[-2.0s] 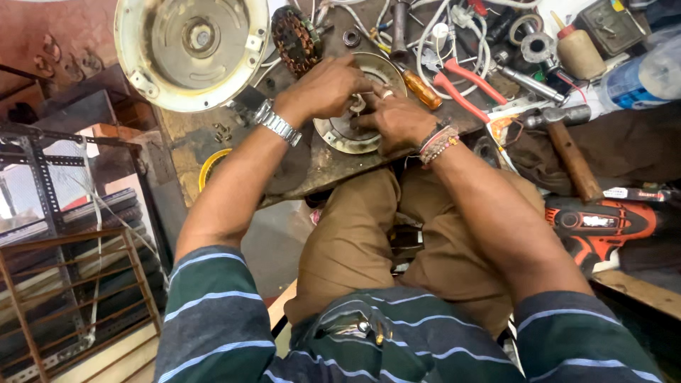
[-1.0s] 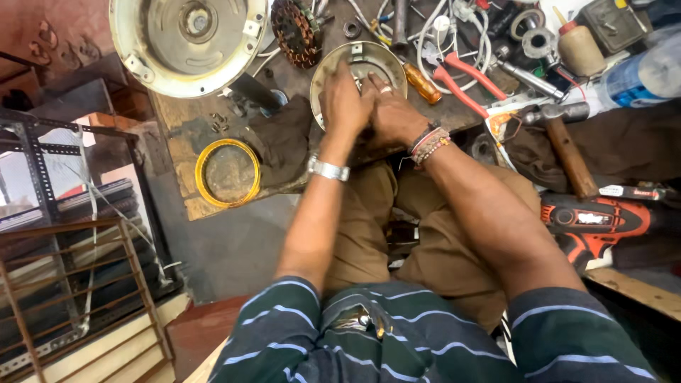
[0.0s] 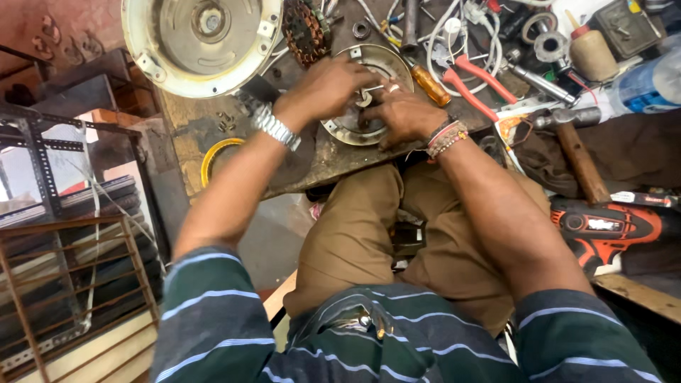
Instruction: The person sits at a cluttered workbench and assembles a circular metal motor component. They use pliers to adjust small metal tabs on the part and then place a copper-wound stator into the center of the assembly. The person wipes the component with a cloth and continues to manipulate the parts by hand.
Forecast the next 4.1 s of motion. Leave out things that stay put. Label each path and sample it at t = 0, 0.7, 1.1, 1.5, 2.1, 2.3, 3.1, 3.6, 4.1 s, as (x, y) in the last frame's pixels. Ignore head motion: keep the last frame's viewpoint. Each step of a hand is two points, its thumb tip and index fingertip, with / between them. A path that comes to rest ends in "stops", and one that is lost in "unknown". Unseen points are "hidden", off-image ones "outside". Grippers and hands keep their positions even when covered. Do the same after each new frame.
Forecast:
small round metal motor cover: (365, 95) (361, 79) (366, 89) (365, 85) stops
metal bearing puller with cross handles: (365, 95) (362, 79) (360, 84) (359, 78) (358, 77) (362, 80) (360, 70) (362, 74) (363, 82)
left hand: (349, 97)/(380, 76) (376, 76)/(332, 54) (352, 93)/(366, 31) (364, 68)/(350, 75) (367, 71)/(352, 55) (363, 83)/(358, 62) (378, 67)/(337, 56) (381, 71)/(348, 60) (355, 86)/(366, 60)
right hand: (386, 149)/(364, 125) (354, 117)/(354, 87) (384, 147)/(362, 116) (381, 144)/(358, 107) (375, 143)/(355, 103) (376, 144)/(359, 106) (377, 141)/(364, 106) (364, 127)/(357, 77) (389, 136)/(371, 113)

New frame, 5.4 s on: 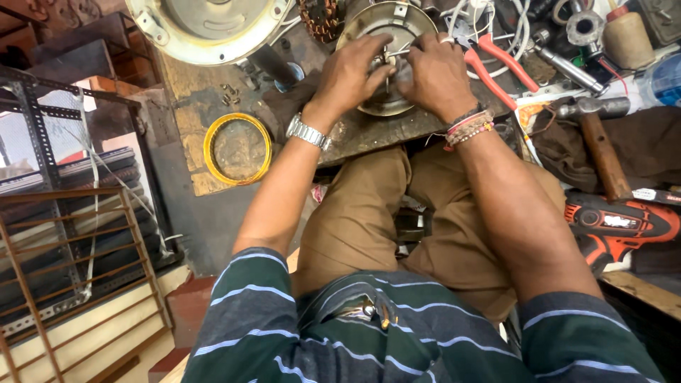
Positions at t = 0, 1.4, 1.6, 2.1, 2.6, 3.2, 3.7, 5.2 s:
left hand: (390, 68)/(389, 37) (382, 72)/(384, 53) (383, 68)/(384, 46) (382, 72)/(382, 54) (384, 69)/(381, 48) (382, 67)/(381, 54) (389, 71)/(382, 52) (398, 48)/(380, 40)
right hand: (400, 82)/(411, 59) (415, 65)/(413, 47) (413, 81)/(412, 72) (437, 43)/(441, 30) (408, 47)/(414, 37) (378, 60)/(385, 52) (386, 101)/(406, 51) (398, 94)/(397, 48)

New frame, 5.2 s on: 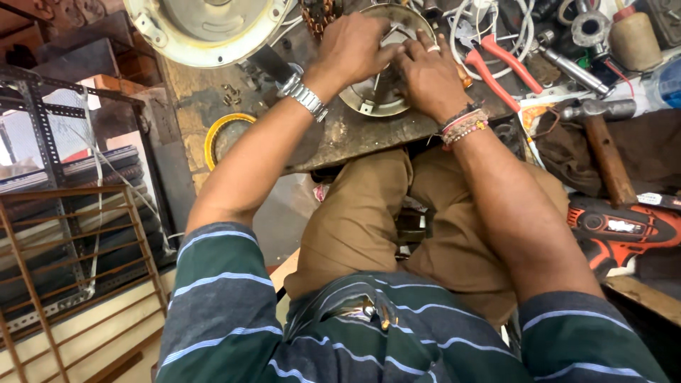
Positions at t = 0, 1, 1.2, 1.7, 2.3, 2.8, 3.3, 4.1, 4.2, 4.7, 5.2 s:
small round metal motor cover: (386, 61) (388, 77) (392, 75) (386, 74) stops
metal bearing puller with cross handles: (384, 61) (385, 80) (389, 59) (393, 74) (386, 71) (379, 68) (381, 69) (384, 71) (381, 72) (376, 68) (375, 73)
left hand: (397, 48)/(380, 39) (400, 69)/(409, 31) (411, 50)/(365, 39) (386, 88)/(409, 45) (386, 82)/(396, 81) (397, 70)/(371, 60) (386, 80)/(397, 78) (385, 71)/(380, 39) (376, 79)/(396, 43) (371, 69)/(367, 36) (340, 81)/(324, 69)
right hand: (398, 93)/(397, 48) (410, 95)/(399, 73) (400, 93)/(394, 54) (396, 87)/(395, 66) (390, 92)/(385, 71) (393, 85)/(381, 54) (396, 90)/(386, 72) (396, 81)/(386, 66) (398, 84)/(389, 72) (396, 80)/(394, 70) (371, 87)/(369, 54)

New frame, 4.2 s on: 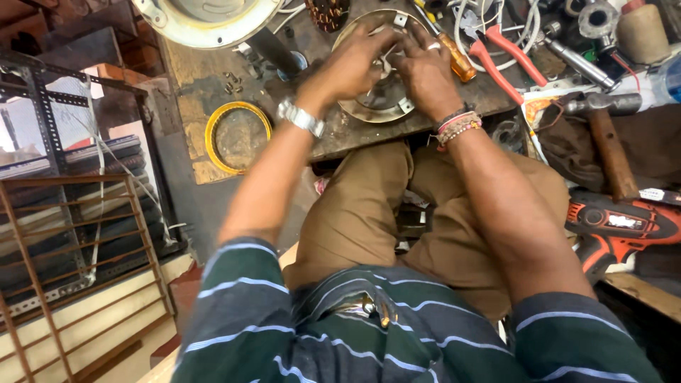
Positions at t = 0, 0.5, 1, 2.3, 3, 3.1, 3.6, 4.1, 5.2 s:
small round metal motor cover: (384, 66) (380, 65) (382, 67) (380, 45) (378, 47) (378, 47) (385, 57) (382, 65) (393, 64)
metal bearing puller with cross handles: (382, 64) (377, 60) (376, 65) (396, 42) (388, 44) (388, 44) (390, 52) (380, 65) (389, 64)
red-handled pliers: (494, 51) (494, 51) (494, 51) (494, 51) (494, 51) (494, 51) (494, 51) (494, 51) (520, 53)
left hand: (377, 71)/(397, 35) (372, 61)/(368, 27) (341, 73)/(325, 60) (366, 16)/outside (345, 2)/outside (347, 3)/outside (339, 63)/(328, 29) (316, 133)/(309, 91) (388, 69)/(387, 50)
right hand: (399, 77)/(390, 65) (398, 73)/(395, 63) (372, 80)/(370, 45) (415, 27)/(414, 27) (408, 29)/(406, 29) (408, 28)/(406, 29) (392, 53)/(395, 37) (397, 73)/(398, 41) (447, 56)/(460, 39)

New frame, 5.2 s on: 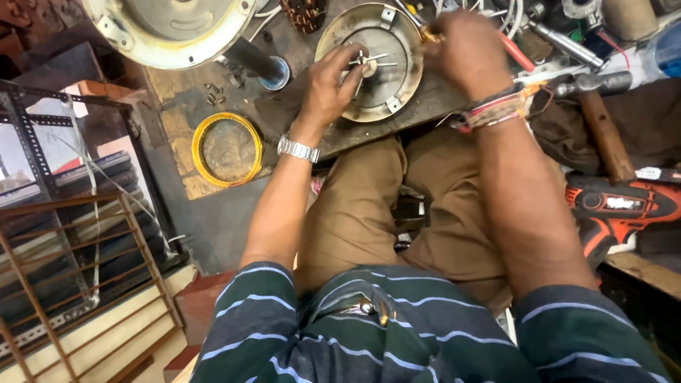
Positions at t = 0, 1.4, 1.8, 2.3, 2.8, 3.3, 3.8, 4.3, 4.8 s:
red-handled pliers: (498, 38) (447, 61) (391, 97) (379, 104) (372, 92) (364, 97) stops
left hand: (365, 68)/(361, 49) (369, 68)/(363, 54) (367, 68)/(361, 56) (363, 70)/(361, 56) (361, 76)/(360, 62) stops
right hand: (424, 49)/(436, 31) (452, 90)/(434, 85) (403, 142)/(382, 116) (396, 149)/(378, 127) (391, 110)/(364, 117) (375, 121)/(350, 126) (379, 115)/(364, 132) (370, 118)/(348, 120) (363, 134)/(350, 120)

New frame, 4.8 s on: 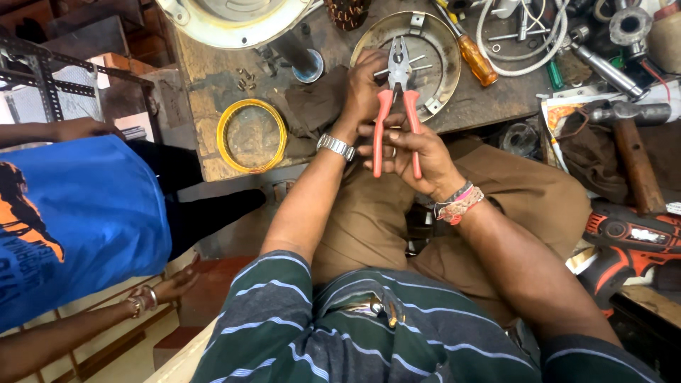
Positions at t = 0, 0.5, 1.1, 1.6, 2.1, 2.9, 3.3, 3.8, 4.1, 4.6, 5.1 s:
red-handled pliers: (397, 96) (397, 104) (397, 102) (392, 111) (418, 91) (436, 79) (435, 79) (442, 77) (452, 92) (468, 90) (461, 75)
right hand: (393, 135)/(381, 120) (388, 144)/(376, 130) (391, 143)/(378, 128) (383, 155)/(372, 137) (404, 148)/(385, 119) (416, 126)/(406, 98) (417, 123)/(405, 96) (420, 117)/(412, 96) (444, 104)/(430, 94) (480, 87)/(460, 73) (435, 109)/(426, 96)

